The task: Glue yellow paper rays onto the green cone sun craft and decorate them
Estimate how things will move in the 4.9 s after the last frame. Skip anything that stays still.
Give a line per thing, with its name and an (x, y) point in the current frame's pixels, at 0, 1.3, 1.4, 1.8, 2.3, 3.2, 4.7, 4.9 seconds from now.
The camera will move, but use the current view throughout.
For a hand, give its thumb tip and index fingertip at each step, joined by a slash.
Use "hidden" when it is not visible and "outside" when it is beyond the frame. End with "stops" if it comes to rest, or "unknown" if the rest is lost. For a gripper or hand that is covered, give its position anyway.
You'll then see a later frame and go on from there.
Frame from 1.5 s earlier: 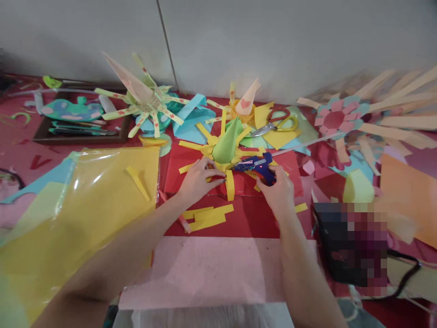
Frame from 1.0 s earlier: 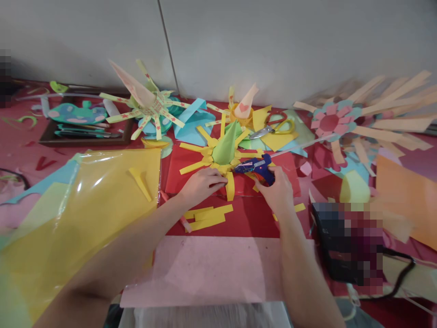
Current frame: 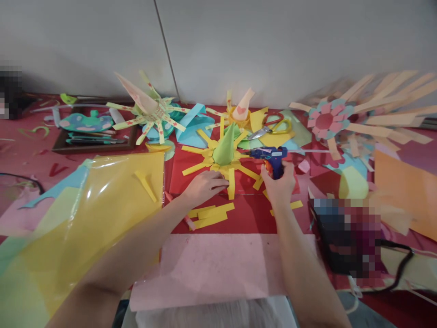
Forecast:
left hand: (226, 183)/(228, 186) (226, 185)/(227, 182) (227, 187)/(227, 181) (227, 188)/(228, 178) (227, 186)/(227, 175) (225, 180)/(222, 165) (227, 191)/(224, 179) (226, 191)/(223, 180)
right hand: (262, 166)/(274, 163) (260, 164)/(272, 164) (261, 164)/(272, 164) (262, 164)/(272, 164) (265, 164)/(275, 164) (264, 164)/(275, 164) (232, 180)/(230, 179) (230, 181)/(229, 175)

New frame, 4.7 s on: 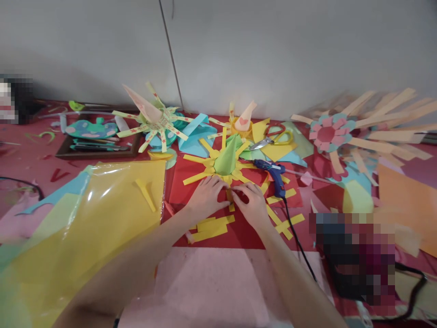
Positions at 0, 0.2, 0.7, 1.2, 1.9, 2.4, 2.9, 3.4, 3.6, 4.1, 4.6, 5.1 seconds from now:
left hand: (228, 202)/(226, 190) (227, 201)/(225, 191) (225, 200)/(225, 190) (225, 199)/(225, 189) (226, 200)/(226, 188) (225, 200)/(225, 185) (226, 200)/(225, 183) (228, 200)/(226, 182) (228, 200)/(226, 181) (226, 195)/(225, 181) (224, 195)/(226, 181) (231, 144)/(229, 131)
right hand: (234, 191)/(232, 190) (232, 192)/(231, 186) (230, 191)/(228, 180) (230, 192)/(227, 179) (231, 192)/(228, 179) (231, 191)/(226, 179) (237, 192)/(232, 184) (237, 191)/(231, 186) (237, 191)/(230, 185) (237, 193)/(229, 186) (289, 186)/(284, 177) (269, 187)/(279, 188)

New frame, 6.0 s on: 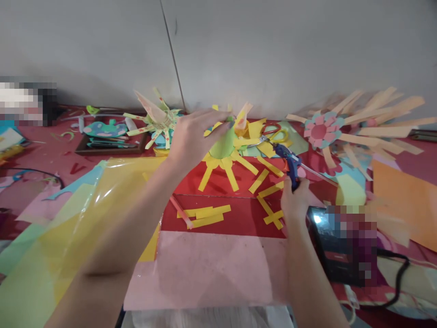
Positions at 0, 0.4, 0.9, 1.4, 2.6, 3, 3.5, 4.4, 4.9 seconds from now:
blue hot glue gun: (291, 161) (275, 166) (274, 166) (274, 166) (274, 166) (274, 166) (274, 166) (295, 158) (317, 139)
green cone sun craft with yellow rays: (221, 146) (215, 160) (215, 160) (215, 160) (215, 161) (214, 160) (217, 157) stops
left hand: (228, 122)/(233, 122) (202, 134)/(206, 127) (213, 180)/(214, 174) (212, 180)/(215, 175) (217, 185)/(214, 175) (212, 178)/(210, 165) (217, 183)/(217, 169) (217, 183)/(217, 171) unknown
right hand: (287, 178)/(292, 177) (271, 179)/(280, 179) (242, 182)/(240, 180) (227, 186)/(224, 181) (228, 186)/(224, 182) (232, 184)/(228, 181) (272, 181)/(279, 183) (289, 174)/(297, 177) (306, 164)/(320, 163)

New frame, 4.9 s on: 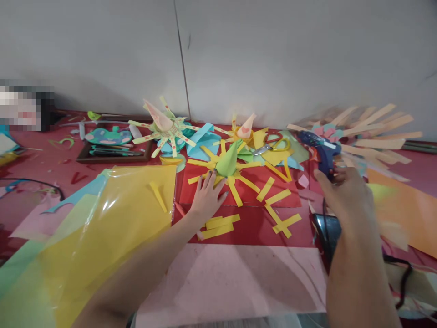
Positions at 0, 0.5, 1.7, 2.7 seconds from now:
blue hot glue gun: (323, 150) (296, 166) stops
red marker pen: (182, 210) (182, 210) (185, 204) (262, 202)
right hand: (314, 174)/(326, 172) (291, 173)/(302, 176) (235, 205)/(233, 206) (250, 187)/(248, 188)

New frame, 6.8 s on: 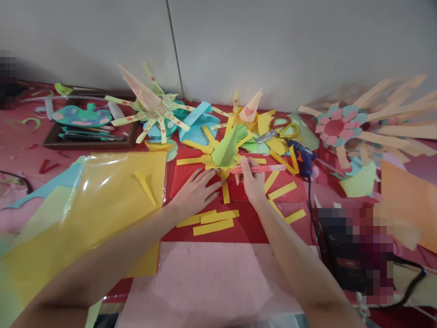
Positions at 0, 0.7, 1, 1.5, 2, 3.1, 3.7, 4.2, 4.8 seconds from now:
red marker pen: (258, 169) (248, 171) (247, 172) (248, 172) (247, 176) (246, 176) (245, 175) (248, 173) (249, 172)
left hand: (216, 192)/(223, 182) (219, 198)/(222, 183) (219, 199)/(223, 183) (219, 198)/(222, 184) (219, 198)/(223, 183) (220, 200)/(223, 182) stops
right hand: (243, 156)/(243, 172) (229, 164)/(236, 178) stops

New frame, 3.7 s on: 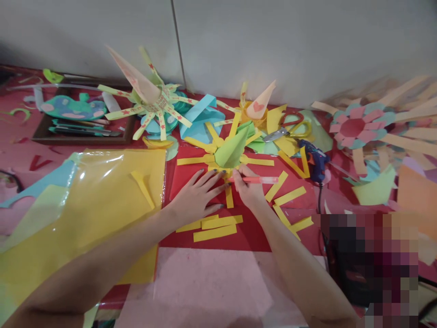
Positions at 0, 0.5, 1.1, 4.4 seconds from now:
left hand: (222, 204)/(227, 185) (222, 205)/(227, 186) (222, 206)/(226, 186) (134, 113)/(124, 122)

